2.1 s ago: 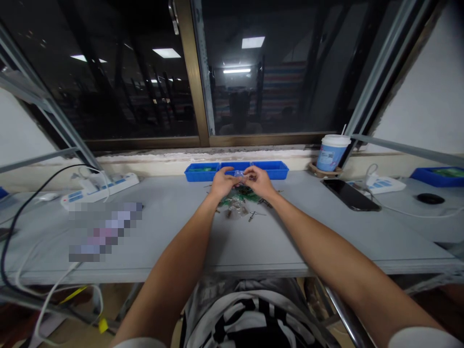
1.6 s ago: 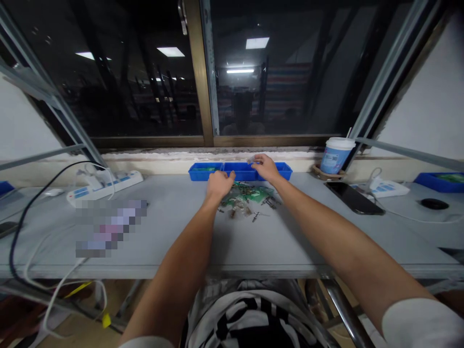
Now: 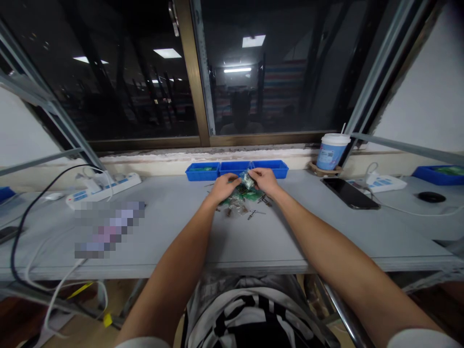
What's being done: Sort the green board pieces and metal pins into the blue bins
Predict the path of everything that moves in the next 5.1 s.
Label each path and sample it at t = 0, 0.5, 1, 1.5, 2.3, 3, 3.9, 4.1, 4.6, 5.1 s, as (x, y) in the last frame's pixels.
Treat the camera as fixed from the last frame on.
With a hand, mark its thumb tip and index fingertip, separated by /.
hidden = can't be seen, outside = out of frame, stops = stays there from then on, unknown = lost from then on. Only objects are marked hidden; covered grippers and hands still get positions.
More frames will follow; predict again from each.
green circuit board piece: (246, 181) (240, 177) (241, 179) (222, 168) (211, 170) hidden hidden hidden hidden hidden
left hand: (241, 179)/(241, 179) (236, 180)/(237, 178) (239, 179)/(237, 172) (220, 171)/(219, 166) (216, 175)/(210, 163) (236, 183)/(239, 182) (237, 179)/(237, 184) (237, 177)/(238, 181) (231, 180)/(233, 176) (232, 182)/(232, 175)
right hand: (248, 171)/(247, 175) (243, 179)/(245, 178) (242, 178)/(244, 174) (247, 177)/(247, 173) (251, 181)/(248, 178) (248, 188)/(247, 190) (242, 181)/(244, 180) (247, 178)/(248, 177) (264, 180)/(267, 166) (263, 178)/(267, 165)

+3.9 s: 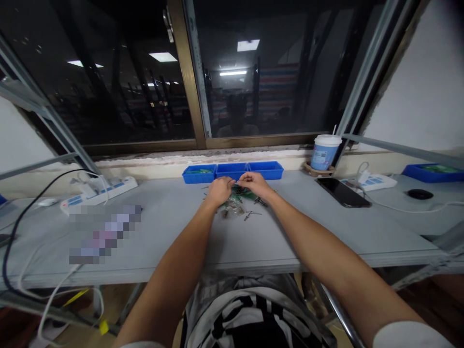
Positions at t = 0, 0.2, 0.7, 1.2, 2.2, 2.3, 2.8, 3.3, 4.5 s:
thin metal pin: hidden hidden hidden hidden hidden hidden (239, 178) (250, 173) hidden
left hand: (234, 181)/(234, 186) (233, 180)/(235, 183) (228, 183)/(229, 179) (229, 184)/(229, 178) (232, 185)/(234, 183) (235, 186)/(236, 184) (233, 182)/(233, 185) (230, 181)/(228, 175) (231, 187)/(231, 184)
right hand: (238, 183)/(240, 182) (244, 180)/(244, 180) (260, 182)/(263, 168) (259, 180)/(263, 167) (240, 186)/(241, 191) (240, 181)/(242, 188) (238, 178)/(240, 185) (250, 176)/(250, 172) (241, 194)/(240, 194)

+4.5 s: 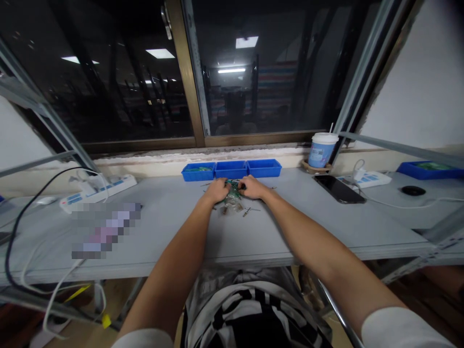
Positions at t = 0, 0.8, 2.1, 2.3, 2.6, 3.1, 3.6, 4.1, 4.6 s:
right hand: (240, 191)/(239, 191) (236, 176)/(241, 187) (246, 181)/(246, 178) (240, 188)/(238, 186) (241, 189)/(238, 190) (240, 187)/(239, 188) (237, 179)/(238, 180) (244, 175)/(245, 177) (254, 177)/(254, 168)

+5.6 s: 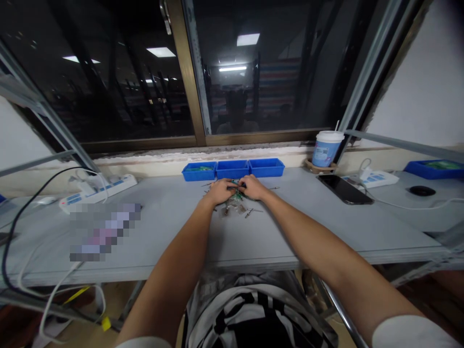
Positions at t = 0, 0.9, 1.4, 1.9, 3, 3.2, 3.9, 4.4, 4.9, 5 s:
left hand: (235, 191)/(239, 186) (234, 180)/(237, 177) (235, 189)/(237, 187) (235, 189)/(235, 190) (226, 182)/(230, 179) (227, 185)/(230, 185) (229, 186)/(233, 186) (238, 182)/(239, 183) (234, 179)/(233, 175) (233, 179)/(232, 177)
right hand: (240, 188)/(238, 189) (248, 174)/(247, 173) (251, 179)/(251, 172) (240, 190)/(240, 192) (260, 175)/(263, 164) (260, 177)/(264, 165) (245, 187)/(243, 191) (238, 174)/(244, 184) (254, 174)/(254, 169) (260, 175)/(262, 166)

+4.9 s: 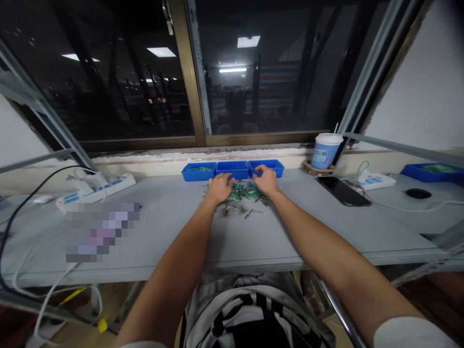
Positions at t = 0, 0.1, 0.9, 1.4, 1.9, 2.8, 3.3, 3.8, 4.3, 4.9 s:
left hand: (234, 179)/(233, 176) (232, 180)/(232, 178) (231, 184)/(232, 183) (239, 185)/(241, 184) (237, 182)/(238, 183) (232, 184)/(235, 182) (233, 184)/(236, 180) (236, 182)/(237, 185) (230, 182)/(233, 181) (232, 185)/(233, 184)
right hand: (254, 175)/(254, 171) (260, 176)/(262, 168) (240, 190)/(241, 193) (241, 180)/(241, 179) (243, 179)/(243, 180) (249, 186)/(246, 186) (254, 188)/(249, 186) (242, 185)/(242, 186) (265, 176)/(266, 167) (261, 201)/(264, 198)

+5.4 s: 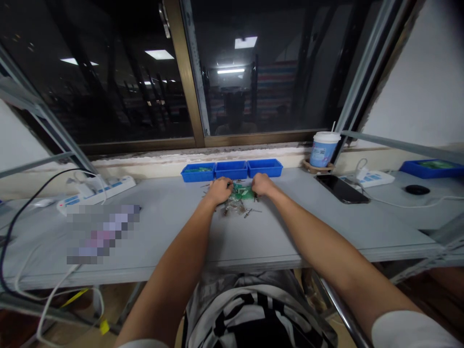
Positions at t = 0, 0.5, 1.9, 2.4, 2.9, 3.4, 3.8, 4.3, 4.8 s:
right hand: (256, 191)/(253, 191) (254, 184)/(253, 185) (240, 180)/(240, 179) (264, 180)/(264, 166) (260, 178)/(257, 171) (248, 189)/(248, 191) (245, 193)/(250, 194) (244, 189)/(247, 192) (244, 181)/(243, 183)

